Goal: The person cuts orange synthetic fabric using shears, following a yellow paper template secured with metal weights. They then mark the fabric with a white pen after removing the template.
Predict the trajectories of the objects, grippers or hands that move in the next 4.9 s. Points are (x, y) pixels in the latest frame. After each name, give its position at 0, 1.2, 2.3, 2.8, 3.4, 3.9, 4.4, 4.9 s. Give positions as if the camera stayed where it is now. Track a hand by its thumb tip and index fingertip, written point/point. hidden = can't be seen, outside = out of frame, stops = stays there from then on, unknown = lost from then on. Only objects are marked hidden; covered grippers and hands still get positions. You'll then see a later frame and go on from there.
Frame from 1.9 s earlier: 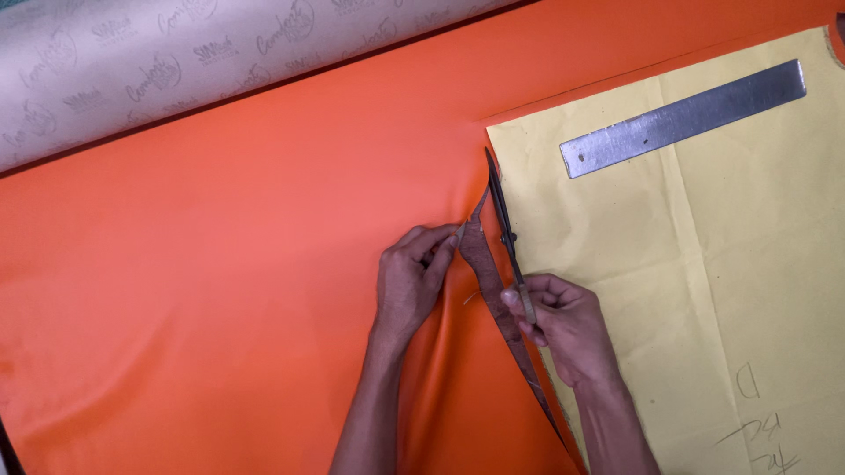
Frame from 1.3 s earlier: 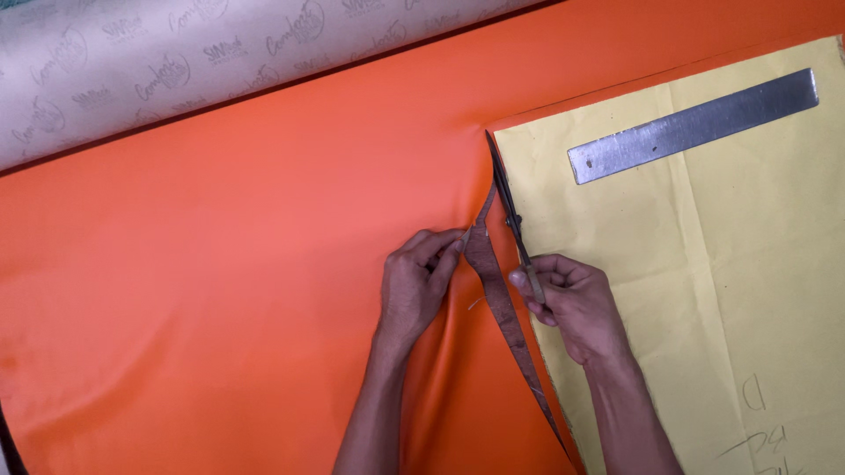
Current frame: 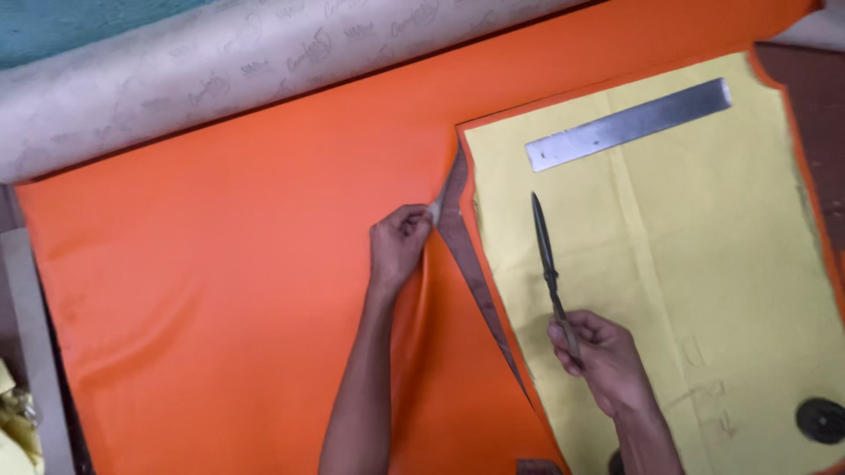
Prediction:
large black shears: (551, 277) outside outside stops
steel ruler: (629, 125) (629, 125) (629, 125) (629, 125) (629, 125) (629, 124) (737, 194) outside
black metal ring weight: (617, 464) (617, 464) (511, 425) (460, 433) (467, 456) stops
black metal ring weight: (821, 421) (821, 421) (821, 421) (743, 420) hidden hidden hidden outside
left hand: (427, 215)/(426, 211) (592, 435)/(561, 414) (539, 449)/(500, 411) (484, 447)/(440, 422) (508, 400)/(490, 384) (551, 167)/(548, 134) (614, 224)/(605, 210) (592, 419)/(541, 388)
right hand: (553, 328)/(550, 326) (811, 379)/(812, 370) (817, 373)/(834, 339) (728, 444)/(744, 392) outside (612, 386)/(609, 369) (684, 284)/(681, 256) (821, 326)/(844, 308)

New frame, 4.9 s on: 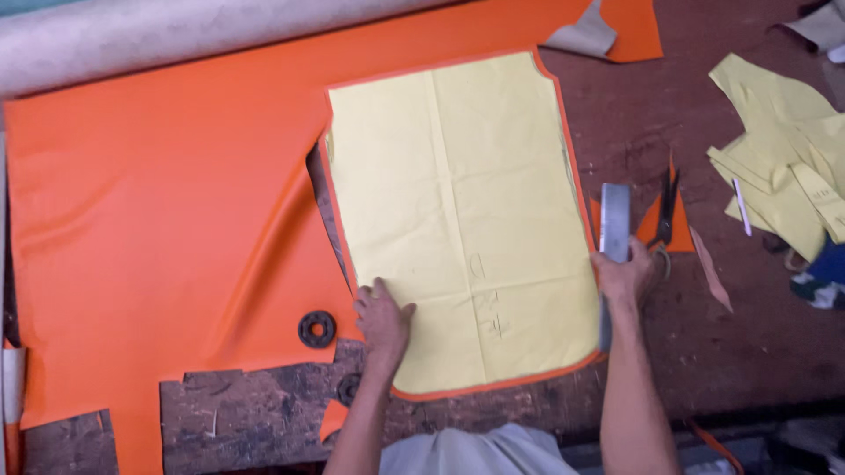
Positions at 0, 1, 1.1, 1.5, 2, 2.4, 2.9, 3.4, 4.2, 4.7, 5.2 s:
steel ruler: (613, 257) (680, 250) stops
yellow paper template: (457, 222) (478, 211) (473, 218) (470, 222) (497, 264) (517, 323) (503, 266) (496, 236) (466, 228) (274, 174) (313, 194)
orange fabric panel: (488, 387) (508, 375) (501, 376) (515, 383) (504, 448) (485, 369) (578, 213) (629, 127) (590, 159) (513, 187) (513, 187)
white pen: (741, 206) (741, 206) (741, 206) (741, 206) (741, 206) (741, 206) (741, 206) (741, 206) (741, 206) (779, 204) (786, 166)
left hand: (416, 309)/(380, 281) (378, 311)/(366, 301) (378, 314)/(366, 306) (399, 313)/(388, 303) (424, 352)/(403, 316) (422, 379)/(400, 340) unknown
right hand: (594, 254)/(612, 241) (631, 264)/(636, 260) (631, 269)/(637, 263) (586, 275)/(587, 256) (434, 286)/(427, 291) (483, 243)/(512, 240) unknown

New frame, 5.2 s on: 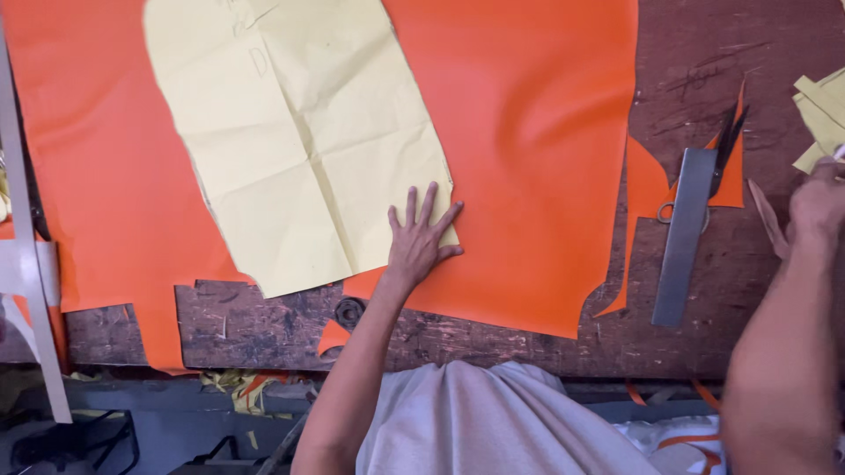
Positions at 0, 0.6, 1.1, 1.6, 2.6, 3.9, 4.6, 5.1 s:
yellow paper template: (301, 139) (327, 134) stops
white pen: (838, 154) (463, 286) (465, 294) (485, 304) (465, 307) (501, 307) (510, 316) (541, 312)
left hand: (461, 253)/(456, 202) (464, 282)/(465, 236) (461, 302)/(474, 288) (461, 296)/(468, 261) (463, 301)/(480, 260) (487, 277)/(510, 261) stops
right hand: (814, 161)/(823, 148) (494, 256)/(514, 235) (508, 257)/(512, 238) (515, 272)/(505, 282) (486, 287)/(492, 282) (513, 284)/(518, 279) (517, 295)/(522, 293) (539, 289)/(545, 289)

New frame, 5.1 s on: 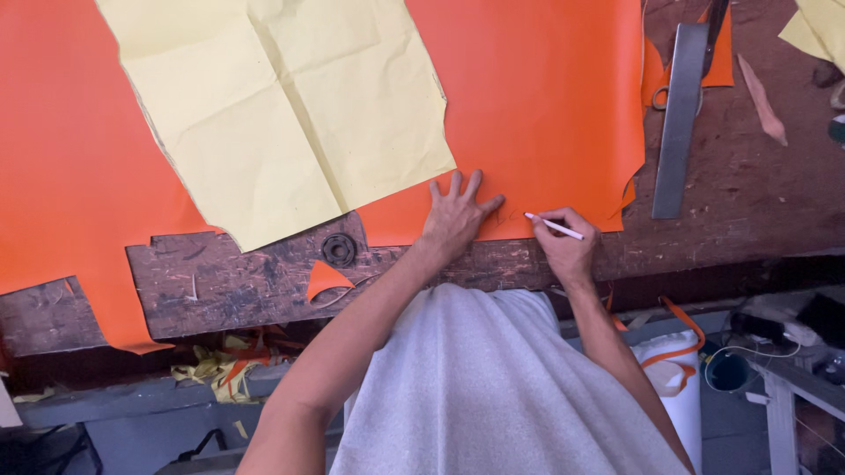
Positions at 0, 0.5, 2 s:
white pen: (554, 226) (509, 236) (524, 242)
left hand: (472, 216)/(500, 194) (462, 219)/(488, 198) (435, 209)/(443, 176)
right hand: (532, 219)/(538, 218) (492, 233)/(496, 226) (506, 233)/(510, 229)

